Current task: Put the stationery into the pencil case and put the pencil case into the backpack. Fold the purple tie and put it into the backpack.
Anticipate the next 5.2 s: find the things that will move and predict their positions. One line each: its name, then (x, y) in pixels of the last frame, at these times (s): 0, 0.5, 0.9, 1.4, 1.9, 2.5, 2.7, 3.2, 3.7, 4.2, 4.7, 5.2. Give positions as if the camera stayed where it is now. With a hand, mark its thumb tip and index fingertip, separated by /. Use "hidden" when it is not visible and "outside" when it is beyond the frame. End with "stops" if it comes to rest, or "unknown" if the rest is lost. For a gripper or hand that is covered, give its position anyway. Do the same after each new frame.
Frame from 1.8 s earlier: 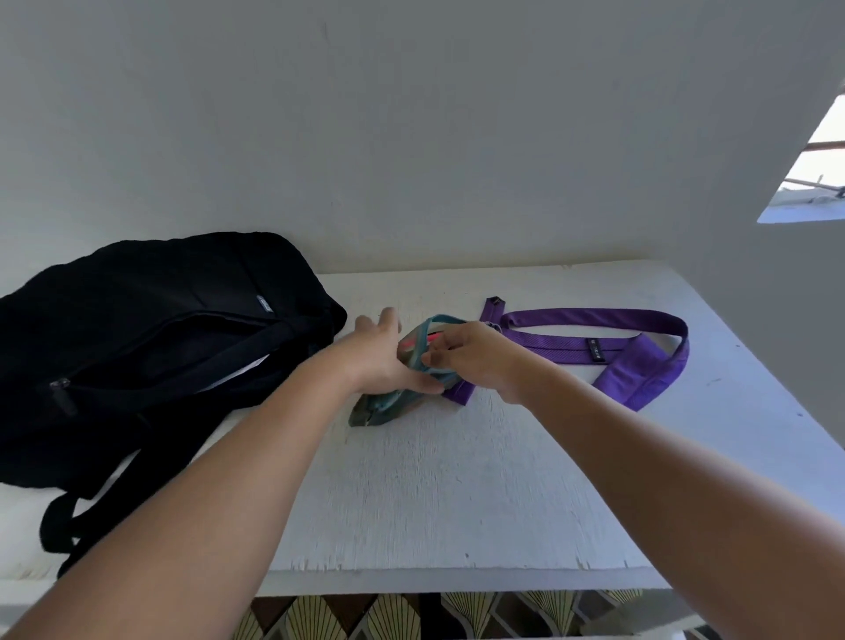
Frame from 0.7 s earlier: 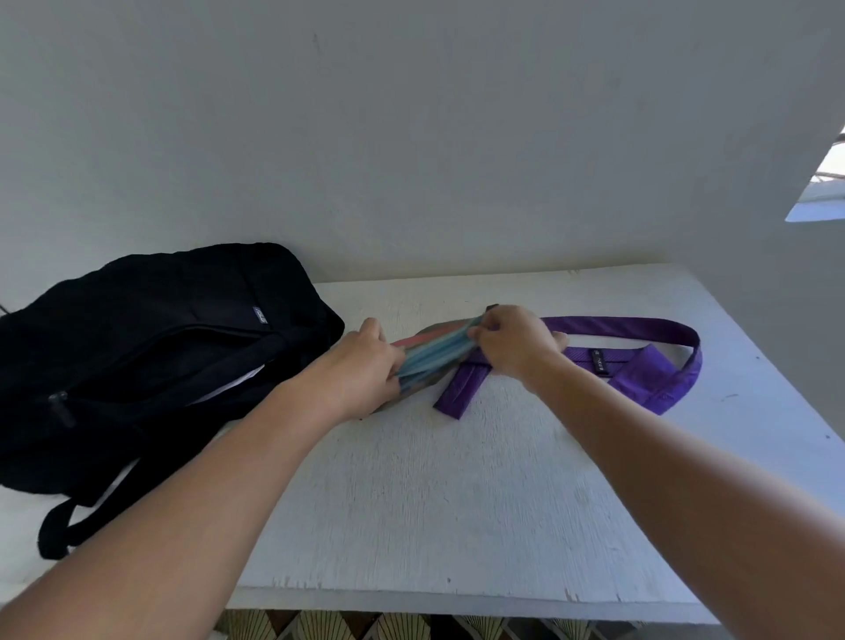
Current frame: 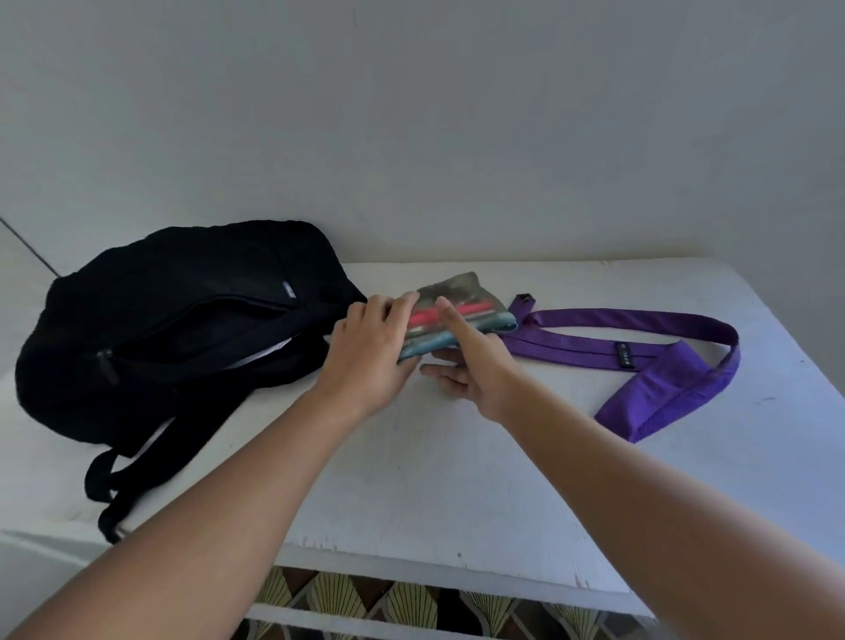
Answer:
translucent pencil case with teal zipper: (429, 321) (311, 348) (261, 328) (203, 287) (217, 288) (229, 283) (214, 277) (192, 261) hidden hidden hidden hidden
black backpack: (185, 319) (185, 319) (188, 297) (156, 337) (180, 337) (189, 339) (194, 325) (172, 327) (184, 336) (181, 299) (208, 302) (208, 302)
purple tie: (614, 354) (614, 354) (614, 354) (614, 354) (614, 354) (614, 354) (614, 354) (614, 354) (614, 354) (614, 354) (637, 351) (613, 360)
left hand: (420, 354)/(411, 292) (221, 325)/(227, 278) (177, 294)/(185, 280) (181, 244)/(142, 267) (203, 246)/(218, 241) (202, 250)/(203, 240) (160, 248)/(157, 256) (156, 236)/(156, 249) (165, 244)/(163, 253) (298, 257)/(292, 258) (481, 361)/(463, 346) (489, 381)/(464, 360)
right hand: (435, 301)/(439, 325) (311, 337)/(335, 337) (262, 314)/(288, 328) (174, 277)/(203, 301) (170, 289)/(195, 304) (182, 273)/(208, 284) (180, 265)/(227, 287) (160, 315)/(161, 280) (164, 308)/(170, 265) (304, 308)/(304, 312) (510, 350)/(527, 321) (504, 351)/(523, 317)

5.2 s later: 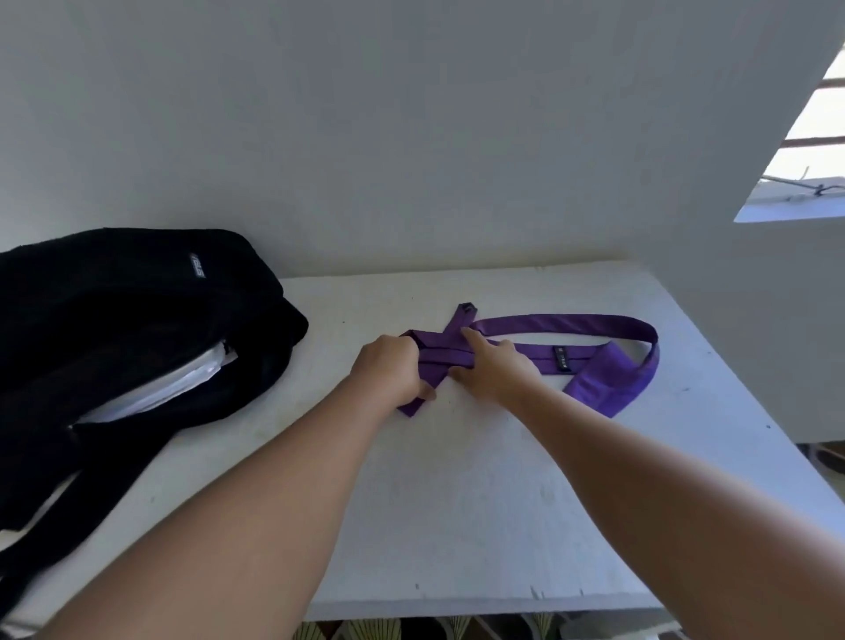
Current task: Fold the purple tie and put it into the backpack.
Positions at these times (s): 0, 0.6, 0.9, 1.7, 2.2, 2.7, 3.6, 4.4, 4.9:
purple tie: (552, 358) (545, 351) (554, 350) (532, 361) (441, 366) (411, 357) (443, 392) (415, 243) (457, 231)
left hand: (436, 396)/(411, 376) (395, 395)/(363, 379) (416, 371)/(396, 366) (427, 314)/(448, 301) (373, 271)/(401, 273) (382, 260)/(410, 271) (373, 269)/(389, 270) (406, 301)/(346, 288) (440, 247)/(457, 248)
right hand: (450, 364)/(466, 328) (468, 332)/(475, 340) (453, 320)/(463, 323) (436, 312)/(422, 281) (406, 310)/(420, 299) (369, 293)/(376, 302) (369, 331)/(380, 339) (458, 255)/(455, 249) (483, 253)/(479, 212)

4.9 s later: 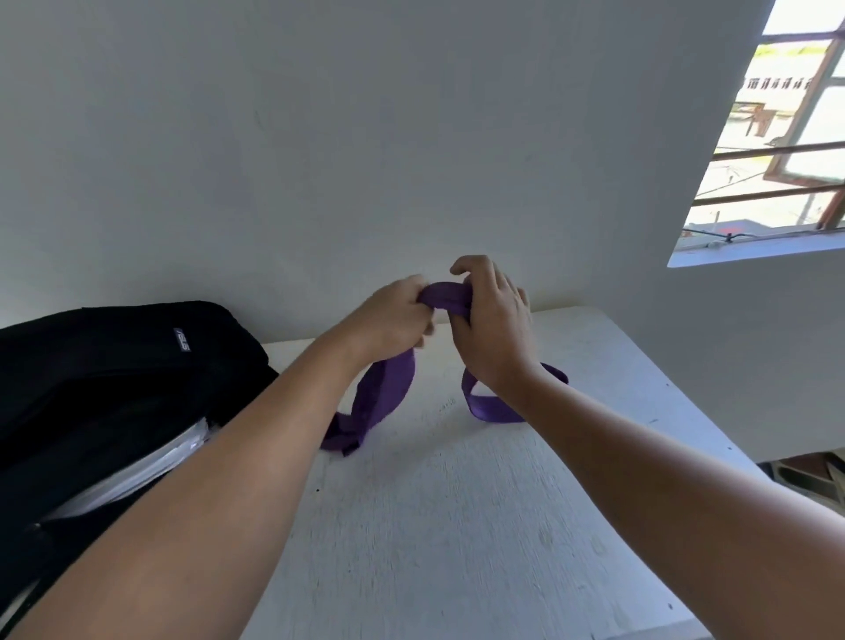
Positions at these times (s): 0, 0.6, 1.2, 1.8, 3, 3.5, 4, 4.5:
purple tie: (442, 297) (433, 263) (405, 245) (433, 293) (434, 323) (434, 327) (447, 323) (434, 338)
left hand: (423, 309)/(438, 308) (442, 290)/(425, 283) (363, 247)/(361, 242) (400, 256)/(406, 254) (412, 236)/(429, 261) (430, 229)/(436, 255) (463, 284)/(479, 272) (456, 353)/(461, 355)
right hand: (462, 311)/(455, 276) (460, 283)/(445, 263) (447, 277)/(443, 274) (441, 248)/(416, 279) (431, 253)/(423, 263) (431, 248)/(425, 253) (443, 237)/(433, 241) (461, 251)/(449, 235)

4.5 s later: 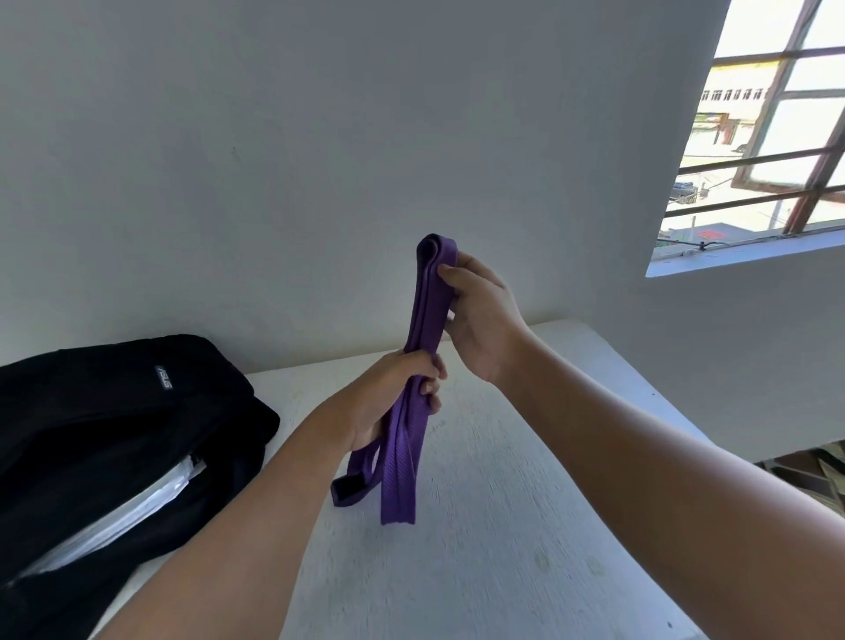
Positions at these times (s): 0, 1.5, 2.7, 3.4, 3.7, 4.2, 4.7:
black backpack: (92, 442) (92, 442) (92, 442) (92, 442) (92, 442) (92, 442) outside
purple tie: (419, 363) (388, 315) (401, 356) (392, 387) (303, 429) (177, 511) (90, 491)
left hand: (441, 377)/(446, 378) (354, 282)/(364, 252) (387, 313)/(401, 313) (355, 379)/(359, 363) (246, 423)/(257, 410) (31, 489)/outside outside
right hand: (440, 276)/(428, 261) (455, 371)/(459, 357) (406, 330)/(397, 330) (399, 346)/(388, 367) (303, 384)/(291, 411) (157, 461)/(160, 496) (92, 429)/(82, 461)

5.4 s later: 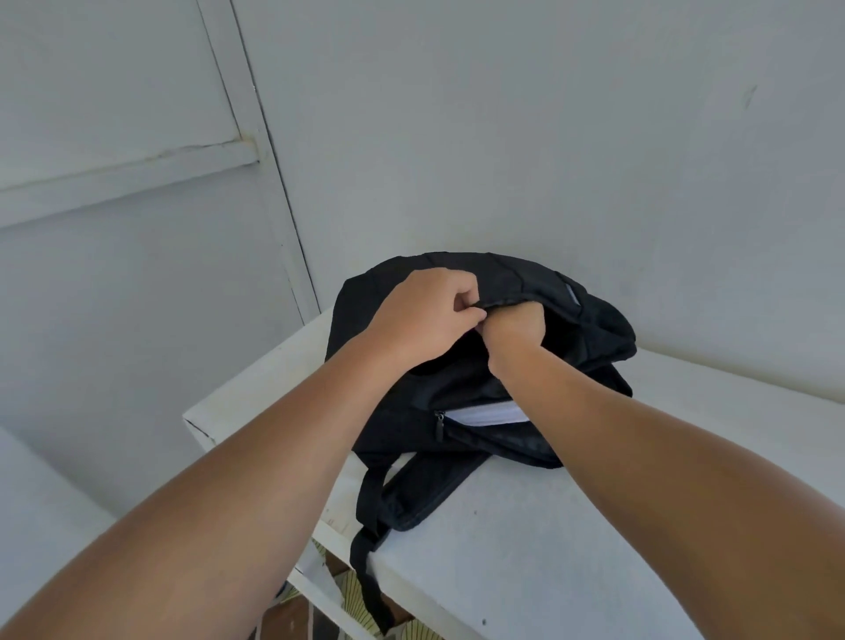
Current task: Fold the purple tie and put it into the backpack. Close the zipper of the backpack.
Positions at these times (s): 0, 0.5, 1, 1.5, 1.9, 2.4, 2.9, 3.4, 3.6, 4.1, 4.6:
black backpack: (469, 354) (483, 348) (487, 354) (488, 360) (484, 363) (492, 363) (490, 364) (500, 355) (499, 351) (494, 358) (485, 360)
left hand: (483, 311)/(471, 320) (467, 345)/(463, 343) (366, 396)/(377, 375) (376, 391)/(380, 392) (386, 402)/(383, 389) (413, 398)/(405, 374) (457, 404)/(451, 375) (499, 396)/(495, 372) (484, 387)/(483, 384) (437, 417)/(436, 405) (421, 416)/(434, 404)
right hand: (497, 317)/(493, 311) (477, 347)/(490, 361) (379, 402)/(414, 388) (389, 431)/(396, 389) (403, 395)/(417, 407) (454, 393)/(468, 411) (492, 399)/(499, 419) (539, 402)/(549, 422) (581, 389)/(586, 407) (507, 436)/(524, 438) (432, 445)/(449, 425)

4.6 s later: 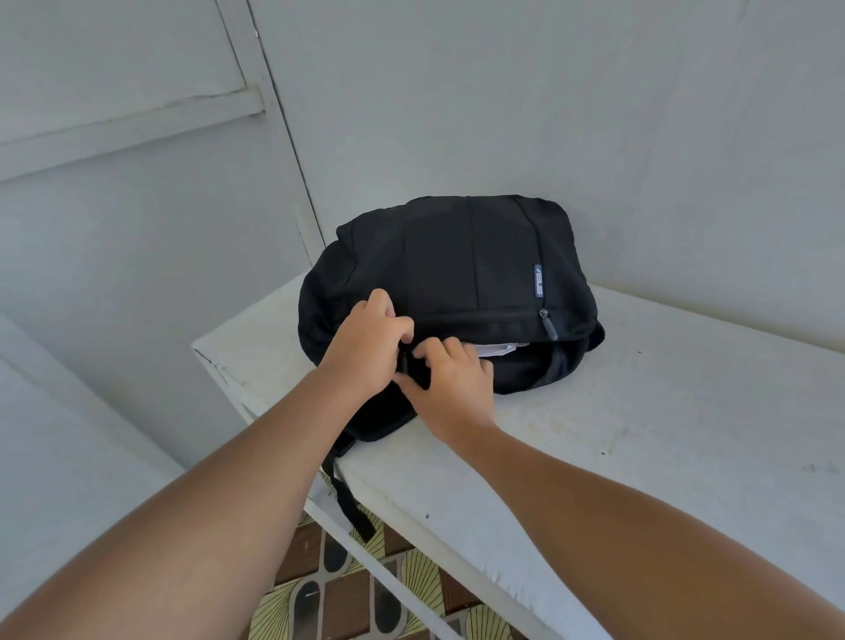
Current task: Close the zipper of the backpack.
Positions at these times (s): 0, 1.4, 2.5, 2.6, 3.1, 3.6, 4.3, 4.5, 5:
black backpack: (446, 290) (445, 286) (417, 303) (416, 304) (424, 312) (432, 316) (414, 331) (426, 332) (413, 344)
left hand: (391, 345)/(403, 335) (402, 358)/(403, 338) (357, 399)/(368, 385) (365, 398)/(367, 387) (441, 418)/(446, 407) (485, 430)/(472, 403) (393, 446)/(387, 439) (484, 427)/(462, 405) (387, 461)/(412, 455)
right hand: (398, 370)/(418, 355) (486, 357)/(497, 373) (460, 416)/(469, 429) (502, 397)/(515, 412) (482, 432)/(498, 445) (531, 384)/(554, 402) (508, 393)/(527, 408) (521, 386)/(532, 400) (499, 422)/(524, 438)

